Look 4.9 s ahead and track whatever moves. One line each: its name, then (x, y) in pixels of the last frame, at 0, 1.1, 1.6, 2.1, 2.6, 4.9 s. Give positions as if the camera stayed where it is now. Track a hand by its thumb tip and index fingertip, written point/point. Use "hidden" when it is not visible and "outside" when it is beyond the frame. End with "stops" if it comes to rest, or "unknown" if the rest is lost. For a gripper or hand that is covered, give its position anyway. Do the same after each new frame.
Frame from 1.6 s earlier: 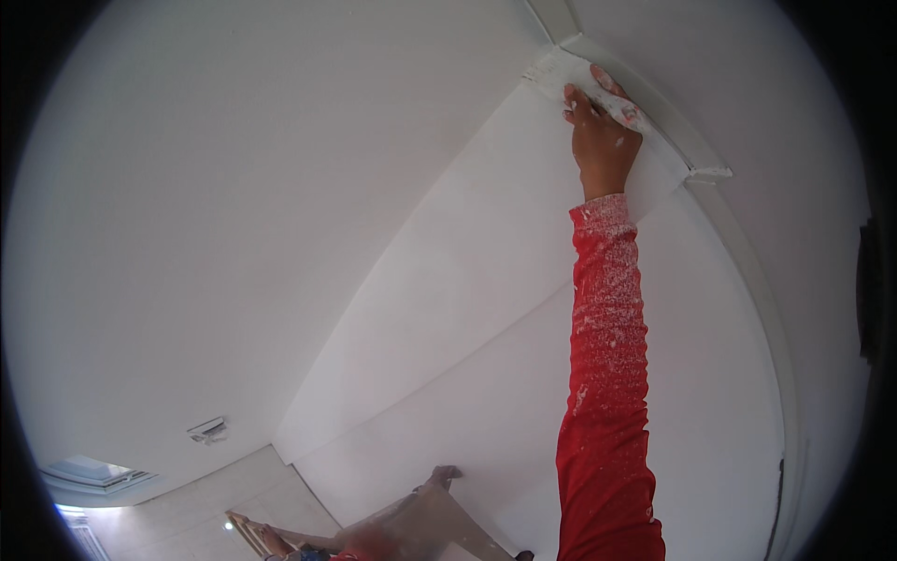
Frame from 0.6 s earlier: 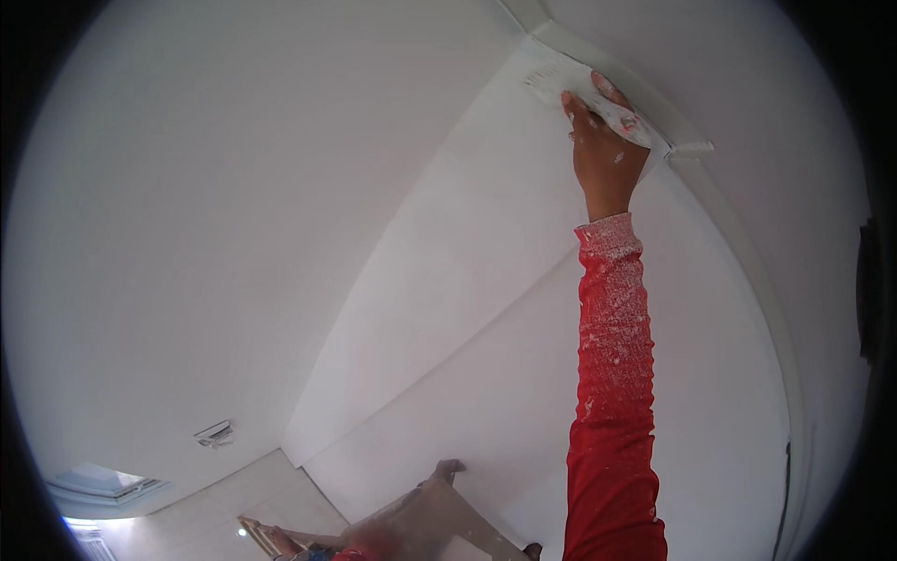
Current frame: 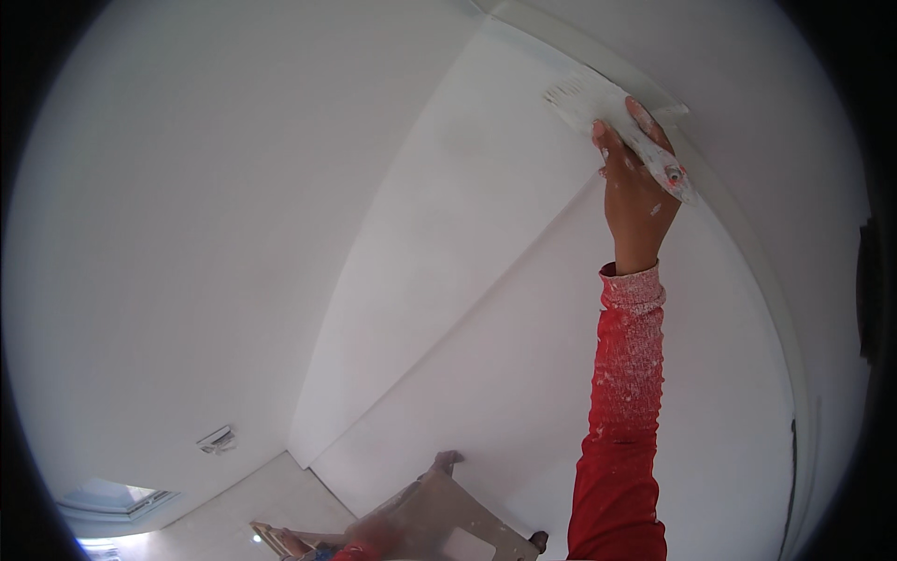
white paint-covered paintbrush: (615, 121) (680, 197) (660, 181) (657, 177) (664, 174) (521, 50)
right hand: (600, 130)/(616, 118) (664, 206)/(688, 193) (639, 184)/(651, 175) (649, 176)/(667, 174) (654, 171)/(668, 168) (499, 54)/(515, 43)

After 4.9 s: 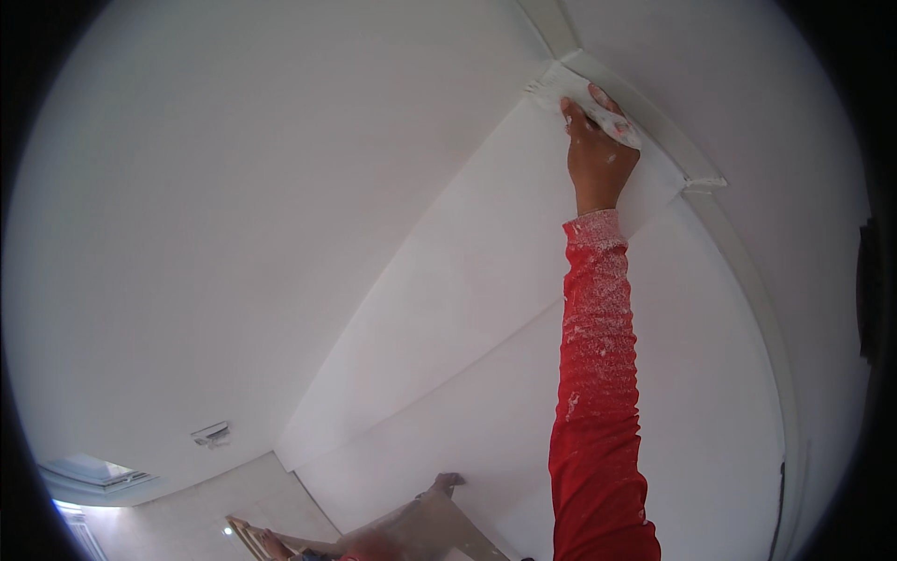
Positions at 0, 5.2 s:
white paint-covered paintbrush: (583, 101) (699, 341)
right hand: (564, 103)/(578, 93) (689, 340)/(701, 336)

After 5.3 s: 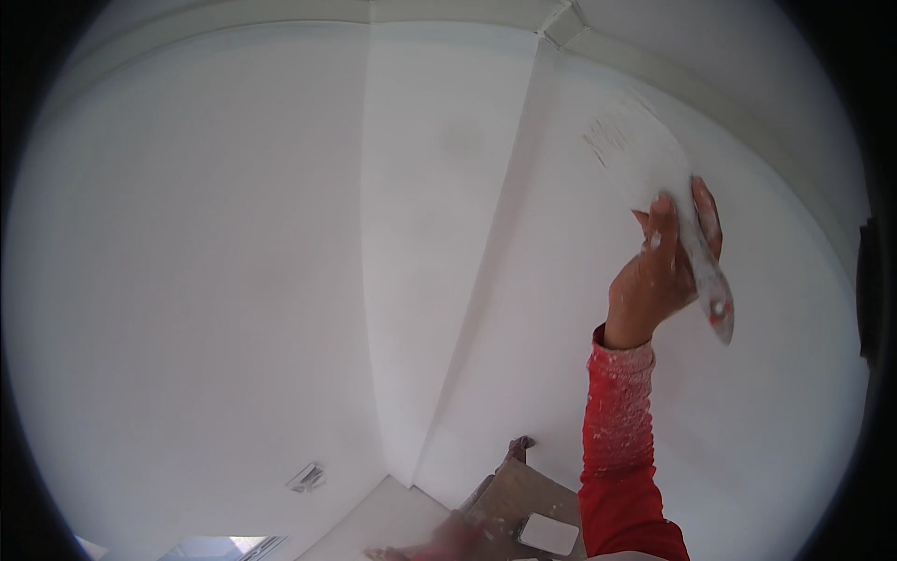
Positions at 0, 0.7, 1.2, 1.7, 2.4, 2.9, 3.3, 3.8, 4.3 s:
white paint-covered paintbrush: (673, 194) (606, 82) (611, 191) (549, 480) (574, 438) (578, 116) (493, 348) (578, 157) (473, 402)
right hand: (657, 197)/(679, 186) (587, 88)/(583, 77) (604, 212)/(627, 186) (559, 477)/(558, 467) (573, 438)/(576, 421) (564, 124)/(571, 112) (488, 351)/(493, 334) (552, 158)/(571, 135) (466, 402)/(469, 389)

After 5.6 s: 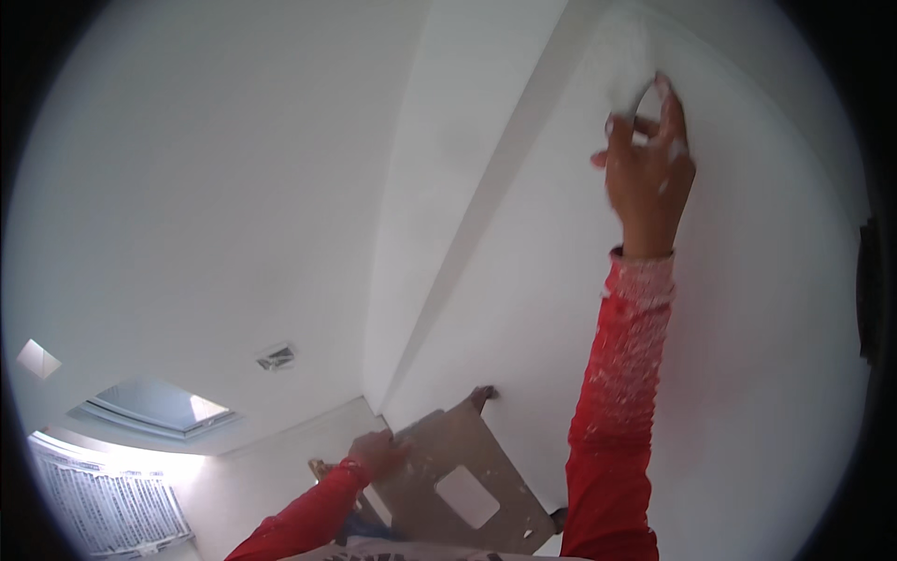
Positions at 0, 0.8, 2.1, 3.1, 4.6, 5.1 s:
white paint-covered paintbrush: (626, 81) (473, 310) (423, 360) (669, 79) (559, 178) (463, 327)
left hand: (412, 444)/(388, 442) (412, 439)/(398, 445) (413, 457)/(400, 456) (412, 441)/(396, 442) stops
right hand: (618, 125)/(647, 99) (456, 323)/(473, 320) (421, 368)/(427, 369) (659, 103)/(678, 97) (543, 205)/(565, 195) (450, 339)/(460, 338)

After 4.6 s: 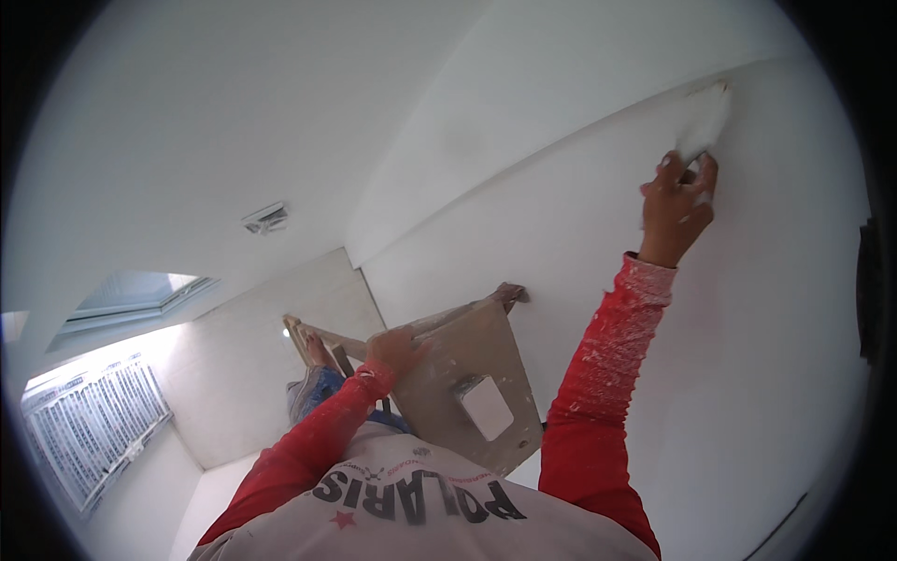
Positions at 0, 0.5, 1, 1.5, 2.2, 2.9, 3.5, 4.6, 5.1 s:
white paint-covered paintbrush: (697, 137) (501, 219) (452, 244) (436, 245) (656, 162) (853, 214) (573, 341) (733, 35) hidden
left hand: (430, 344)/(409, 341) (433, 348)/(416, 344) (436, 360)/(417, 360) (436, 360)/(420, 357) (427, 344)/(408, 343) stops
right hand: (672, 154)/(691, 153) (484, 230)/(493, 230) (442, 254)/(452, 249) (434, 253)/(439, 253) (661, 208)/(671, 215) (850, 239)/(853, 215) (561, 353)/(567, 334) (729, 48)/(716, 19) unknown

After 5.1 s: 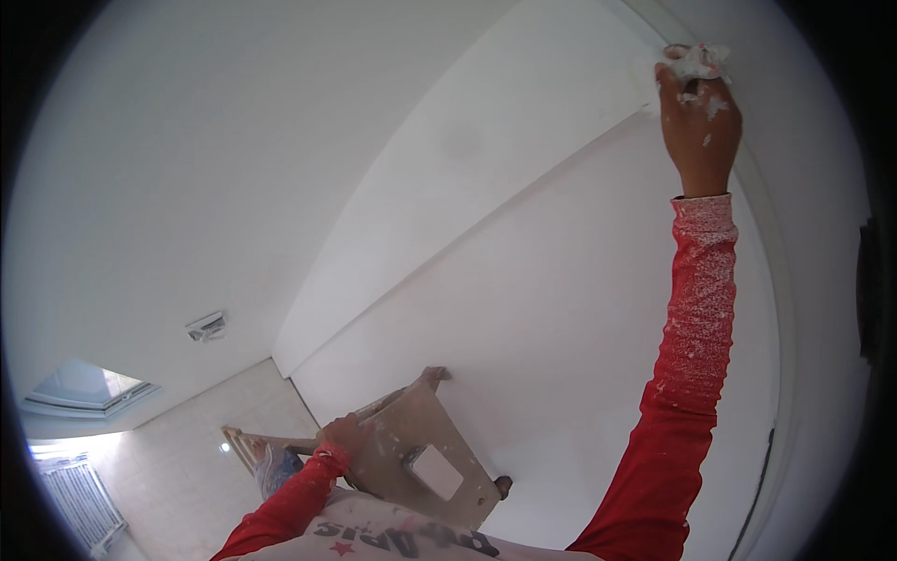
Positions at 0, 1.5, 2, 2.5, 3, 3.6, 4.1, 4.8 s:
white paint-covered paintbrush: (684, 67) (569, 120) (501, 184) (654, 173) (531, 221) (451, 450) (508, 471) (517, 514)
left hand: (372, 424)/(353, 427) (370, 423)/(351, 427) (370, 423)/(351, 426) (368, 422)/(349, 425) (365, 420)/(346, 423) (360, 417)/(340, 419) (359, 398)/(338, 405) (376, 394)/(370, 373)
right hand: (654, 71)/(659, 56) (565, 121)/(562, 112) (492, 193)/(490, 180) (634, 172)/(648, 161) (519, 247)/(517, 223) (457, 447)/(455, 437) (517, 476)/(511, 466) (525, 514)/(521, 507)

